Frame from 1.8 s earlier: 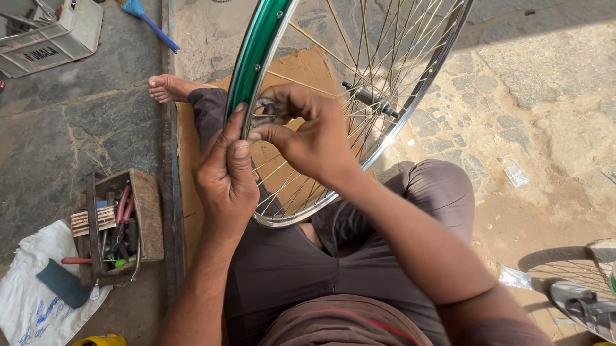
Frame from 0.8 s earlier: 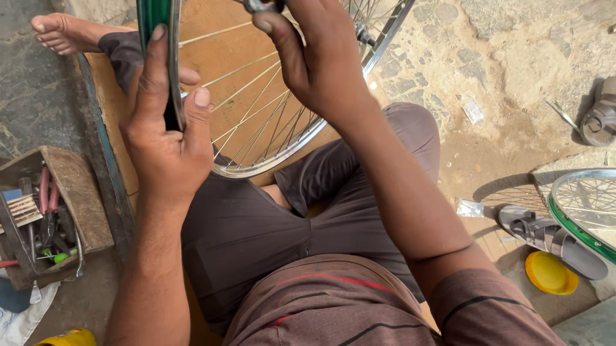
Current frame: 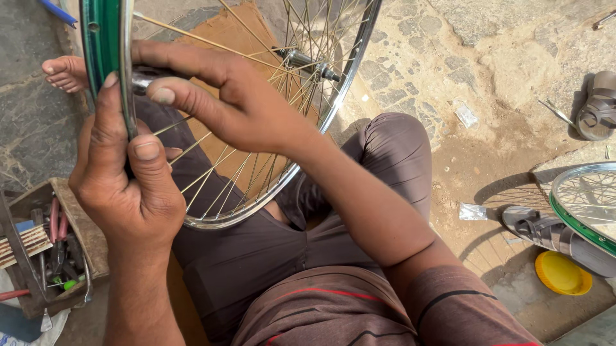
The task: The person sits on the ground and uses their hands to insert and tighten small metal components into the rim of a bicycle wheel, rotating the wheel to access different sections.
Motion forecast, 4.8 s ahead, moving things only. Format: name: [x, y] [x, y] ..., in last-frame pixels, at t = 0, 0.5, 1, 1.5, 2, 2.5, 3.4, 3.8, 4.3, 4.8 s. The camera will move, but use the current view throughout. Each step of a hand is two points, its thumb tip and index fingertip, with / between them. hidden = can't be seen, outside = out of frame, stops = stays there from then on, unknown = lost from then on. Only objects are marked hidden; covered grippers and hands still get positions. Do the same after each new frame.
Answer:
green-rimmed bicycle wheel: [274, 62] [275, 49] [248, 45] [226, 20] outside [255, 52] [280, 39] [289, 41] [286, 39] [291, 47]
round metal spoke wrench: [149, 82] [244, 85] hidden hidden hidden [244, 35] [180, 109] [193, 109] [208, 105] [211, 83]
left hand: [146, 139]/[116, 94] [53, 151]/[59, 82] [91, 154]/[136, 91] [235, 178]/[166, 134] [242, 176]/[187, 133] [213, 137]/[166, 90] [200, 134]/[185, 105] [190, 146]/[175, 118] [192, 146]/[183, 118] [201, 125]/[175, 84]
right hand: [156, 75]/[133, 38] [204, 100]/[205, 97] [217, 58]/[245, 57] [220, 138]/[207, 120] [214, 110]/[208, 93] [256, 49]/[252, 24] [194, 133]/[176, 88] [199, 119]/[176, 78] [188, 138]/[193, 105] [209, 116]/[193, 61]

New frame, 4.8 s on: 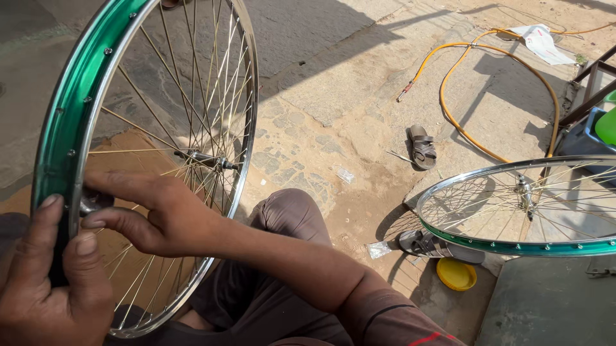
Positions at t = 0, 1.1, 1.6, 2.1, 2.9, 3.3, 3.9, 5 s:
green-rimmed bicycle wheel: [173, 154] [149, 174] [124, 232] [120, 237] [130, 188] [138, 181] [145, 168] [129, 216]
round metal spoke wrench: [94, 201] hidden hidden hidden [39, 247] [45, 242] hidden hidden
left hand: [88, 243]/[52, 211] [55, 236]/[9, 213] [50, 256]/[56, 251] [59, 268]/[47, 256] [28, 286]/outside [27, 289]/outside [25, 292]/outside [33, 280]/outside
right hand: [96, 231]/[72, 186] [197, 225]/[193, 218] [250, 325]/[253, 327] [254, 325]/[257, 327] [41, 276]/[41, 222] [41, 272]/[46, 212] [27, 251]/[52, 229] [237, 327]/[239, 331]

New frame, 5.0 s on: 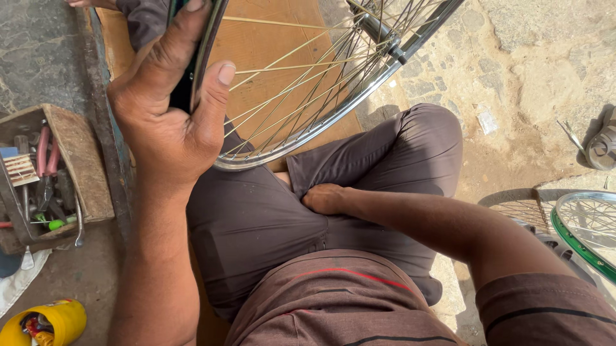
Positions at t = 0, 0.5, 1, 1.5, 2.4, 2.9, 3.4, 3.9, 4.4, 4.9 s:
green-rimmed bicycle wheel: [337, 43] [359, 16] [360, 8] [363, 8] [392, 9] outside [396, 0] outside outside outside
round metal spoke wrench: hidden hidden [322, 74] [293, 35] [234, 32] [220, 12] [217, 9] [219, 2] [238, 23] [299, 31]
left hand: [221, 70]/[197, 23] [218, 63]/[190, 14] [216, 58]/[184, 0] [217, 69]/[186, 8] [210, 89]/[200, 17] [189, 68]/outside [188, 71]/[180, 6] [184, 58]/[172, 3] [201, 75]/[194, 21] [231, 72]/[187, 5]
right hand: [309, 205]/[308, 209] [318, 192]/[314, 187] [337, 71]/[316, 77] [289, 68]/[294, 17] [235, 30]/[215, 10] [230, 35]/outside [223, 53]/outside [220, 64]/[191, 11] [247, 55]/[219, 7] [279, 51]/outside

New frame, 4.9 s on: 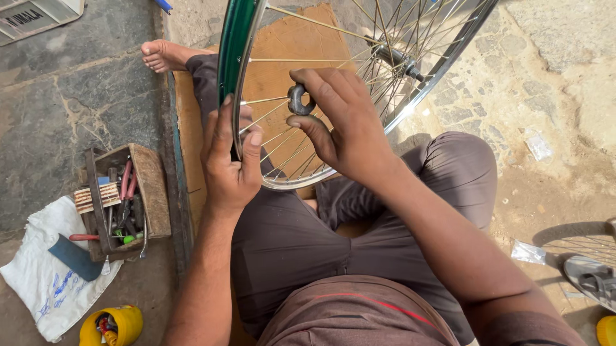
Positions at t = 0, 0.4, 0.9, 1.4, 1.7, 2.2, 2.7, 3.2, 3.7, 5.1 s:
green-rimmed bicycle wheel: [371, 62] [353, 94] [357, 102] [371, 64] [379, 58] [381, 65] [368, 74] [377, 59] [390, 65] [386, 48]
round metal spoke wrench: [301, 99] [241, 106] [275, 102] [270, 106] [277, 104] [275, 105] [270, 105] [287, 106] [299, 109] [309, 71]
left hand: [258, 129]/[228, 91] [228, 147]/[226, 103] [253, 150]/[247, 109] [248, 141]/[243, 100] [249, 144]/[246, 99] [253, 143]/[253, 103] [249, 144]/[243, 105] [264, 140]/[257, 104] [281, 138]/[242, 88] [301, 133]/[284, 82]
right hand: [290, 113]/[299, 62] [260, 113]/[247, 96] [264, 98]/[280, 81] [269, 131]/[270, 92] [267, 128]/[285, 81] [276, 114]/[270, 93] [256, 137]/[254, 104] [280, 96]/[300, 87] [291, 93]/[295, 67] [316, 82]/[300, 57]

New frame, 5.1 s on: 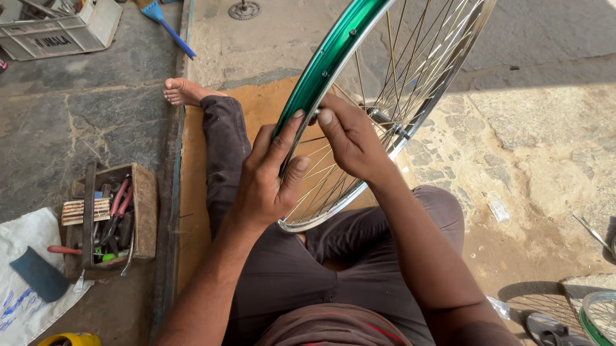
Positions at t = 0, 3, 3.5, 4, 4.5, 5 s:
green-rimmed bicycle wheel: [380, 106] hidden hidden [399, 128] [380, 116] [371, 115]
round metal spoke wrench: [316, 115] hidden hidden hidden hidden [319, 129]

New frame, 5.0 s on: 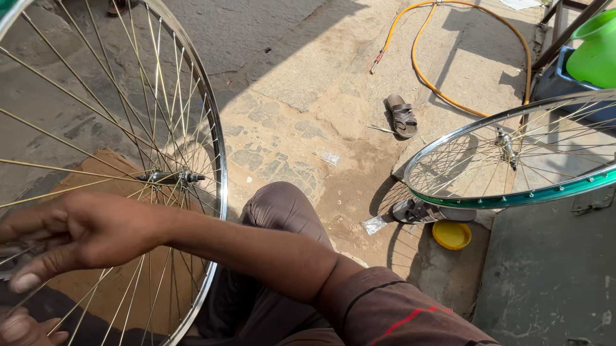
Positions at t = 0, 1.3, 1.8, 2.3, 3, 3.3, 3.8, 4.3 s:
green-rimmed bicycle wheel: [135, 173] hidden [111, 180] [97, 203] [95, 211] [100, 207] [109, 207] [120, 216]
round metal spoke wrench: [10, 259] [46, 334] [43, 221] [47, 260] [44, 291] [32, 290] [24, 296] [30, 325]
right hand: [35, 319]/outside [53, 304]/[16, 301] [65, 239]/[42, 196] [43, 246]/[23, 257] [55, 314]/[15, 307] [22, 319]/[20, 285] [28, 339]/[9, 321] [47, 319]/[11, 291]

